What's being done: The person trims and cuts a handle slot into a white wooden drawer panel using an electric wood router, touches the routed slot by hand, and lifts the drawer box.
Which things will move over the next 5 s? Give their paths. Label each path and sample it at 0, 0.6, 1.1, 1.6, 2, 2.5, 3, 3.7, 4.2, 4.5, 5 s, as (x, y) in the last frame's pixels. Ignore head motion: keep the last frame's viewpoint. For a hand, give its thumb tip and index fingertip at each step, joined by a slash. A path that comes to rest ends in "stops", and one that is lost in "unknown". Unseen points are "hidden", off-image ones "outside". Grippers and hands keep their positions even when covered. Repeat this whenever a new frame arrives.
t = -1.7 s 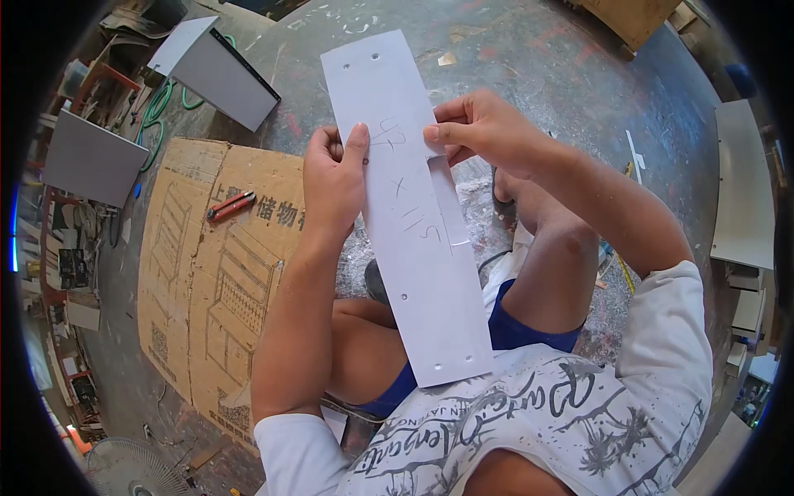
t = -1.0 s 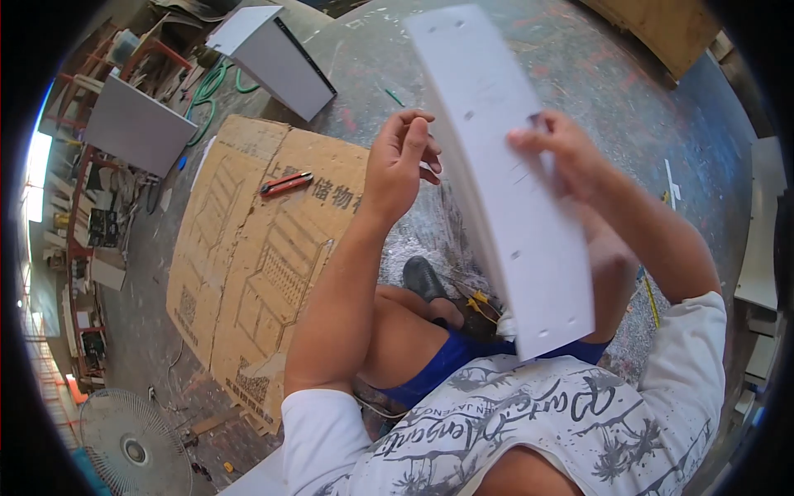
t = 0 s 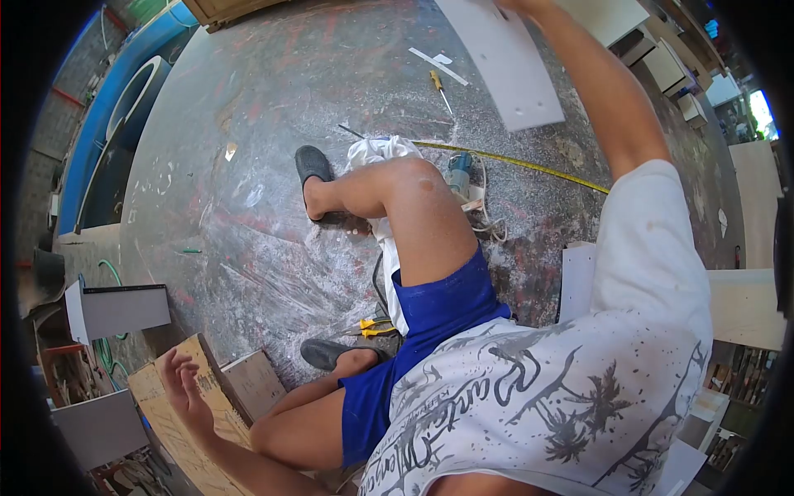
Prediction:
small white drawer with handwritten front panel: (502, 56) (520, 120) (519, 138) (521, 160) (517, 135) stops
large white drawer box with handle slot: (118, 310) (118, 310) (118, 310) (118, 310) (118, 310) (118, 310) (110, 315) (149, 268) (219, 195) (216, 197) (208, 240)
left hand: (182, 376)/(176, 356) (201, 424)/(199, 413) (233, 443)/(229, 437) (210, 439)/(205, 434) (150, 405)/(152, 403) (144, 400)/(148, 401) (144, 401)/(147, 402) (129, 397)/(134, 400) (125, 266)/(138, 262) (134, 277)/(142, 273) (182, 355)/(191, 341)
right hand: (469, 2)/outside (512, 114)/(520, 100) (507, 149)/(515, 139) (495, 110)/(500, 104) (203, 118)/(202, 111) (93, 330)/(99, 325) (85, 318)/(88, 316) (130, 202)/(133, 206) (291, 51)/(286, 66) (440, 102)/(452, 111) (450, 169)/(454, 182)

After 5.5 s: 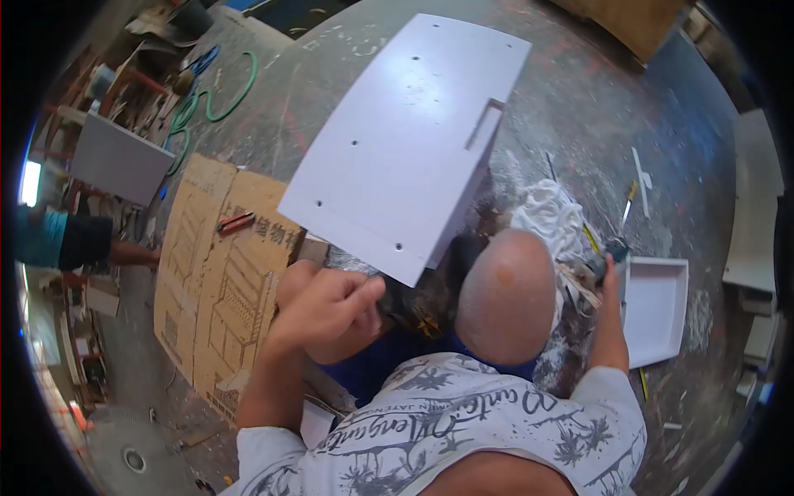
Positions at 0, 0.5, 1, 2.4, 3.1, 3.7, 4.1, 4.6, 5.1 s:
large white drawer box with handle slot: (409, 149) (402, 149) (355, 157) (323, 157) (323, 157) (320, 161) (356, 199) (373, 206) (382, 208)
teal electric wood router: (605, 262) (660, 219) (679, 82) (505, 56) (486, 34) (503, 41) (506, 35) (460, 87) (394, 117)
left hand: (374, 272)/(367, 298) (327, 143)/(330, 154) (288, 204)/(304, 206) (465, 85)/outside (327, 66)/(300, 49) (320, 224)/(296, 199) (353, 296)/(326, 252) (375, 210)/(342, 135) (434, 194)/(425, 133)
right hand: (609, 255)/(599, 256) (686, 227)/(666, 195) (690, 81)/(662, 61) (454, 111)/(486, 53) (462, 83)/(497, 60) (480, 68)/(519, 44) (483, 72)/(526, 43) (455, 136)/(487, 103) (442, 161)/(467, 110)

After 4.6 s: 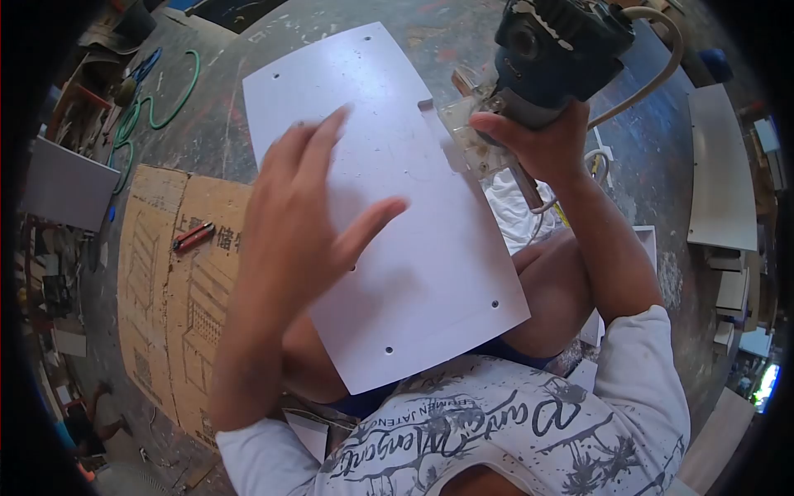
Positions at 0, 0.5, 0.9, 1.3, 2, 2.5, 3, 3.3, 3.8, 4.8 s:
large white drawer box with handle slot: (385, 205) (379, 204) (380, 201) (376, 197) (373, 197) (367, 194) (354, 142) (355, 137) (355, 133) (351, 128)
teal electric wood router: (546, 68) (534, 93) (527, 106) (492, 110) (491, 111) (494, 105) (480, 102) (479, 99) (469, 96) (465, 102)
left hand: (385, 208)/(341, 117) (442, 184)/(429, 115) (447, 192)/(431, 126) (453, 197)/(425, 128) (447, 198)/(424, 125) (431, 194)/(416, 131) (405, 186)/(414, 123) (402, 179)/(410, 127) (412, 164)/(412, 119) (404, 147)/(405, 118)
right hand: (473, 119)/(503, 84) (455, 147)/(481, 90) (466, 160)/(497, 82) (469, 132)/(495, 53) (468, 138)/(493, 52) (467, 134)/(483, 58) (474, 170)/(478, 66) (464, 167)/(481, 67) (449, 165)/(471, 60) (448, 180)/(461, 63)

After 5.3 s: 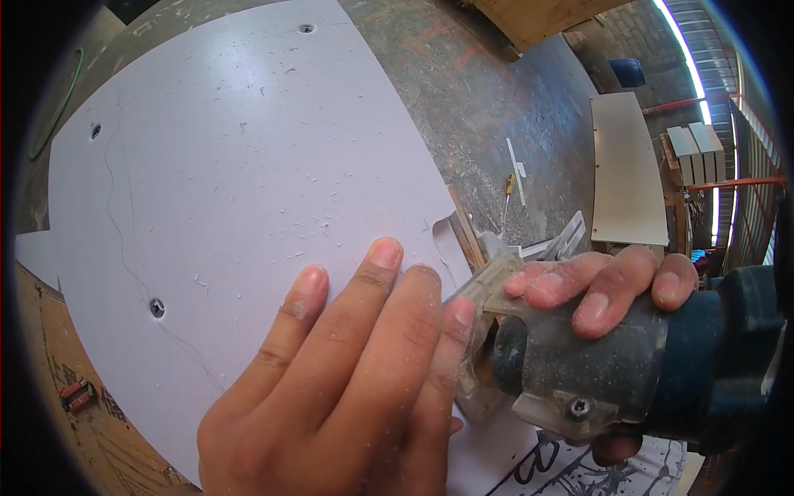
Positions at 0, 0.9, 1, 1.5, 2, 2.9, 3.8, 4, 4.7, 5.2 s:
large white drawer box with handle slot: (273, 267) (273, 265) (272, 265) (274, 263) (269, 270) (295, 325) (295, 341) (300, 341) (297, 342) (338, 373)
teal electric wood router: (645, 360) (642, 366) (642, 367) (640, 371) (646, 375) (657, 341) (616, 250) (626, 225) (625, 248) (692, 207)
left hand: (441, 361)/(447, 313) (458, 379)/(458, 319) (461, 378)/(459, 313) (472, 385)/(471, 300) (466, 417)/(471, 315) (417, 422)/(441, 270) (395, 394)/(294, 220) (395, 391)/(288, 217) (403, 389)/(285, 211) (437, 404)/(360, 197)
right hand: (576, 472)/(666, 288) (576, 478)/(667, 290) (577, 474)/(668, 292) (576, 479)/(668, 300) (574, 467)/(667, 300) (607, 448)/(646, 171) (611, 341)/(578, 75) (620, 317)/(569, 54) (614, 330)/(592, 91) (701, 233)/(693, 128)

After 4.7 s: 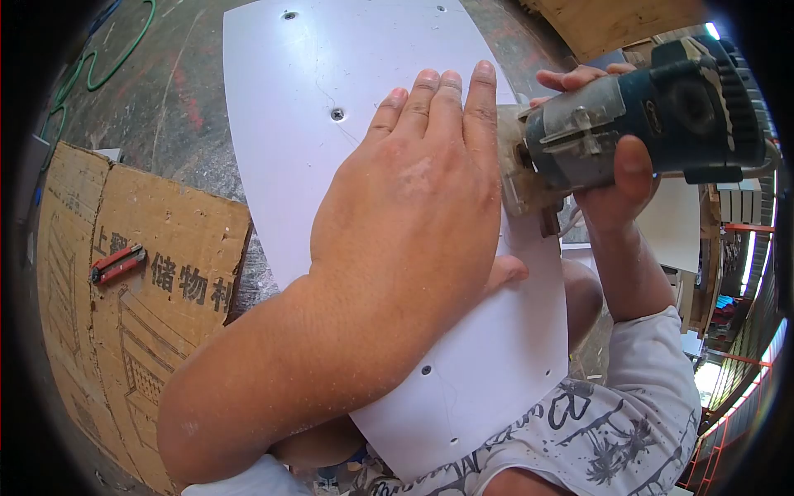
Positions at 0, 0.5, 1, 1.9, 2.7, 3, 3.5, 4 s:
large white drawer box with handle slot: (403, 208) (437, 231) (477, 267) (477, 267) (477, 267) (477, 267) (450, 192) (405, 178)
teal electric wood router: (627, 124) (685, 145) (649, 143) (675, 181) (658, 177) (624, 157) (569, 193) (547, 182)
left hand: (491, 241)/(476, 69) (514, 262)/(511, 71) (632, 210)/(714, 135) (691, 202)/(729, 197) (693, 199)/(754, 199) (567, 248)/(589, 218) (558, 268)/(565, 232) (570, 270)/(547, 228)
right hand: (625, 149)/(606, 59) (690, 156)/(683, 97) (632, 152)/(650, 132) (654, 201)/(684, 176) (654, 179)/(674, 152) (622, 150)/(619, 140) (567, 184)/(567, 177) (549, 173)/(542, 165)

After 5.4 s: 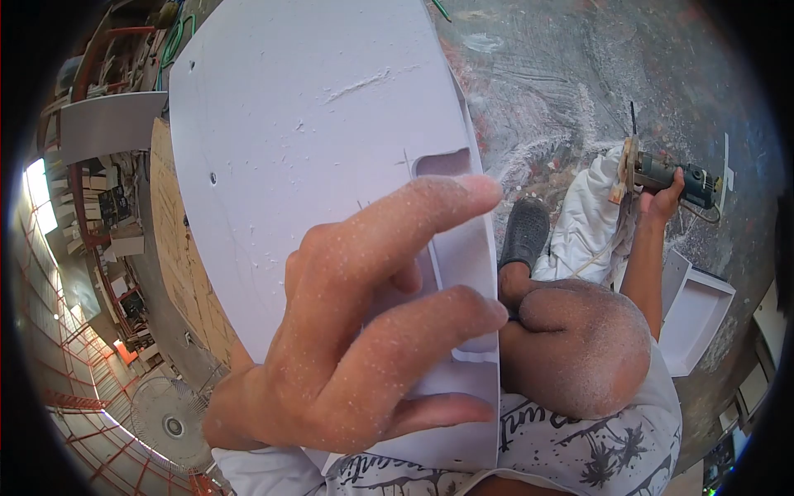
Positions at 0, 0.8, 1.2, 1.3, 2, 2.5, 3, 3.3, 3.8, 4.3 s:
large white drawer box with handle slot: (335, 217) (334, 252) (336, 239) (338, 237) (346, 213) (338, 249) (325, 307) (322, 329) (339, 306) (395, 228)
teal electric wood router: (670, 180) (668, 182) (660, 168) (660, 168) (665, 163) (672, 166) (670, 176) (687, 234) (687, 234) hidden
left hand: (487, 413)/(477, 302) (487, 411)/(469, 323) (493, 414)/(474, 334) (491, 417)/(468, 342) (523, 394)/(457, 358) (490, 420)/(441, 355) (488, 417)/(414, 386) (436, 425)/(363, 407) (419, 465)/(435, 456) (358, 444)/(378, 449)
right hand: (679, 170)/(669, 156) (674, 163)/(668, 154) (669, 151)/(662, 147) (669, 150)/(661, 145) (674, 149)/(667, 149) (676, 145)/(668, 146) (676, 160)/(669, 164) (739, 164)/(734, 153) outside/(562, 34) (583, 41)/(567, 73)

